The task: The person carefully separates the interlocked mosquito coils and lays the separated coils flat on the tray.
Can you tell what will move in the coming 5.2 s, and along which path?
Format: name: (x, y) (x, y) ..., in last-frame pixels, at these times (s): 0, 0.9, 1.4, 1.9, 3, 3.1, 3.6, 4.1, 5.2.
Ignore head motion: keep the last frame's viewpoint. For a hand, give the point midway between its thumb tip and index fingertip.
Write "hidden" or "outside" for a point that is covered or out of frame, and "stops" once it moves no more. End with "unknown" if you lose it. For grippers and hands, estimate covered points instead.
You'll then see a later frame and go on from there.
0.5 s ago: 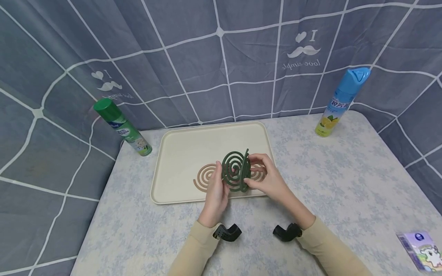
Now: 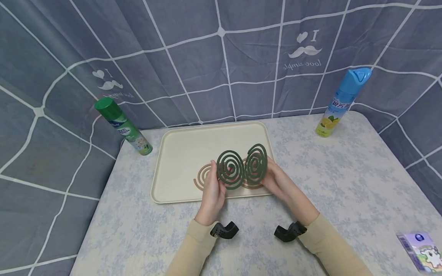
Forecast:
green spiral mosquito coil: (231, 169) (219, 168) (208, 161) (208, 148) (211, 147) (211, 147) (211, 148) (213, 147) hidden
green spiral mosquito coil: (256, 165) (260, 167) (262, 157) (261, 150) (259, 146) (259, 144) (249, 142) (246, 143) hidden
left hand: (216, 160) (201, 160) (197, 156) (195, 142) (209, 152) stops
right hand: (253, 157) (267, 150) (264, 147) (263, 141) (266, 140) (266, 139) (255, 137) (251, 139) unknown

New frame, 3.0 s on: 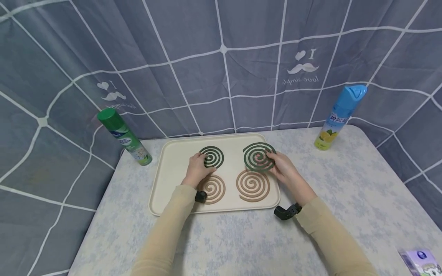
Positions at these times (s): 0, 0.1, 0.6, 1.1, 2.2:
green spiral mosquito coil: (259, 156) (259, 155) (249, 153) (246, 154) hidden
right hand: (266, 151) (266, 150) (254, 148) (251, 150) unknown

